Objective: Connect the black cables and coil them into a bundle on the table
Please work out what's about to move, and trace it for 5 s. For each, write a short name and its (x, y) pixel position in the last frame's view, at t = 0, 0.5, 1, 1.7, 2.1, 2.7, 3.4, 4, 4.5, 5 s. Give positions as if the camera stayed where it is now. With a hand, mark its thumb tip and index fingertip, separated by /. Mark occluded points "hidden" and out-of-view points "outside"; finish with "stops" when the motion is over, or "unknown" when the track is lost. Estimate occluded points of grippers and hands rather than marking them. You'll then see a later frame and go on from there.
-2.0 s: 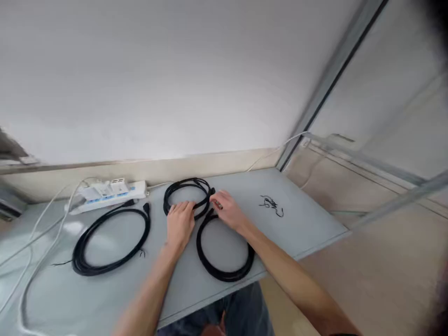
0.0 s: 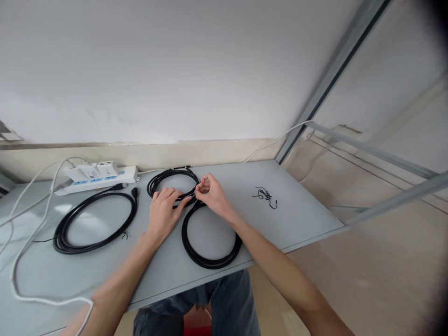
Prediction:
thin coiled black cable: (172, 185) (171, 182) (165, 176) (229, 164) (223, 174) (223, 179) stops
coiled black cable: (95, 220) (95, 220) (95, 220) (95, 220) (95, 220) (97, 219) (106, 214) (169, 170) (171, 183) (172, 184)
black twist tie: (199, 186) (219, 172) hidden hidden hidden hidden hidden hidden hidden hidden
black twist tie: (43, 241) (43, 241) (43, 241) (43, 241) (43, 241) hidden hidden hidden (143, 194) (142, 197)
left hand: (189, 197)/(183, 198) (183, 195)/(175, 204) (175, 193)/(166, 205) (238, 187)/(225, 188) (230, 189)/(223, 190) (145, 209)/(150, 198) (118, 228)/(119, 230) (181, 186)/(176, 192) (184, 193)/(178, 200) (183, 197)/(179, 201)
right hand: (196, 193)/(203, 185) (218, 173)/(222, 171) (270, 197)/(262, 197) (267, 199)/(259, 197) (269, 198)/(260, 196) (268, 196)/(262, 193) (268, 199)/(260, 195) (208, 177)/(201, 182) (190, 178)/(198, 194) (185, 183)/(195, 202)

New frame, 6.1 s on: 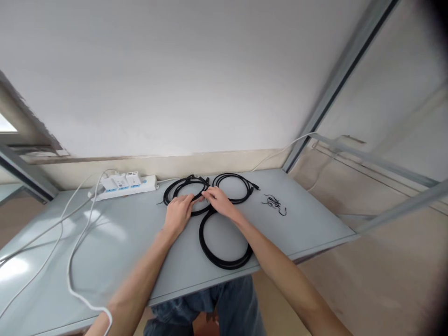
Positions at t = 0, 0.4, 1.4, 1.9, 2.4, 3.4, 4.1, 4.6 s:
left hand: (194, 200)/(192, 204) (196, 201)/(194, 204) (193, 201)/(193, 204) (194, 203)/(195, 201) (195, 203)/(200, 194) (189, 199)/(195, 192) stops
right hand: (200, 192)/(201, 202) (198, 199)/(201, 205) (198, 198)/(200, 203) (195, 197)/(202, 203) (199, 201)/(198, 206) (201, 194)/(201, 200) (199, 194)/(199, 201) (204, 197)/(203, 203)

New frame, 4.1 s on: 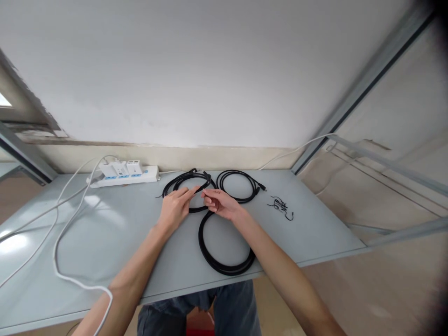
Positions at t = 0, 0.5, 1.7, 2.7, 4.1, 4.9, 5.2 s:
coiled black cable: (186, 187) (184, 186) (176, 188) (125, 154) (183, 185) (188, 187) (187, 187)
black twist tie: (203, 192) hidden (230, 180) hidden hidden hidden hidden
black twist tie: (159, 197) (157, 198) (148, 201) (155, 206) hidden hidden hidden
left hand: (190, 195)/(199, 187) (190, 195)/(199, 187) (189, 196)/(189, 194) (77, 164)/(95, 200) (171, 198)/(166, 212) (195, 203)/(193, 206) (190, 203)/(192, 206)
right hand: (203, 190)/(202, 197) (207, 193)/(205, 200) (229, 178)/(228, 182) (301, 206)/(292, 207) (201, 192)/(202, 194) (200, 197)/(205, 207) (201, 198)/(203, 205)

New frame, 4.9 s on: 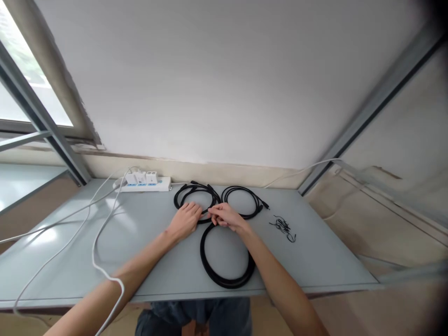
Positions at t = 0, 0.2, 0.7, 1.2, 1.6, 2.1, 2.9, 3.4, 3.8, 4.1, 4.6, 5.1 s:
black twist tie: hidden hidden hidden hidden hidden hidden hidden hidden hidden hidden (209, 202) (244, 189)
left hand: (200, 214)/(198, 217) (195, 214)/(197, 217) (199, 215)/(197, 218) (199, 214)/(195, 217) (198, 213)/(195, 218) (197, 215)/(196, 219) (198, 211)/(194, 217) (199, 212)/(197, 219) (198, 212)/(195, 218) (197, 212)/(196, 218) (195, 209)/(198, 204) (196, 209)/(190, 215)
right hand: (205, 209)/(209, 219) (205, 210)/(206, 217) (206, 207)/(206, 216) (210, 211)/(216, 218) (206, 205)/(206, 217) (206, 211)/(205, 220) (212, 208)/(209, 212) (212, 211)/(211, 216) (212, 209)/(210, 215) (211, 205)/(210, 213) (215, 202)/(213, 209) (250, 196)/(247, 195)

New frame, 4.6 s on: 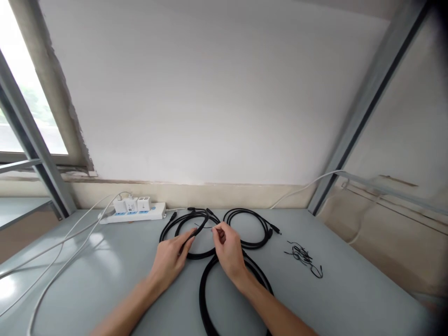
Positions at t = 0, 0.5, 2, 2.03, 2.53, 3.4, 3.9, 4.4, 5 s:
coiled black cable: (183, 231) (182, 229) (138, 276) stops
black twist tie: (208, 228) (247, 210) hidden hidden hidden hidden hidden hidden hidden
left hand: (191, 239)/(196, 232) (192, 238)/(186, 248) (132, 323)/(138, 302) (130, 329)/(141, 299) (84, 278)/(95, 246) (109, 248)/(117, 230) (113, 250)/(117, 230) (116, 251)/(117, 230) (118, 250)/(119, 235)
right hand: (215, 228)/(214, 237) (255, 217)/(252, 217) (329, 252)/(318, 245) (330, 253)/(319, 245) (320, 250)/(322, 239) (312, 241)/(310, 229) (317, 241)/(319, 230) (314, 240)/(318, 230) (307, 241)/(304, 235)

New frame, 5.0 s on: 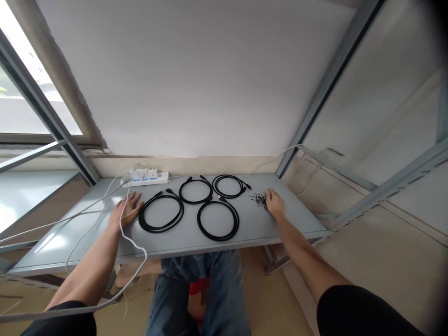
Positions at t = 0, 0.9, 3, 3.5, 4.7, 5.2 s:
thick coiled black cable: (218, 219) (218, 219) (218, 219) (220, 221) (198, 183) (198, 190)
right hand: (268, 193)/(268, 190) (267, 192)/(270, 189) (221, 243)/(218, 231) (218, 239)/(216, 242) (206, 189)/(207, 191) (193, 200)/(198, 202)

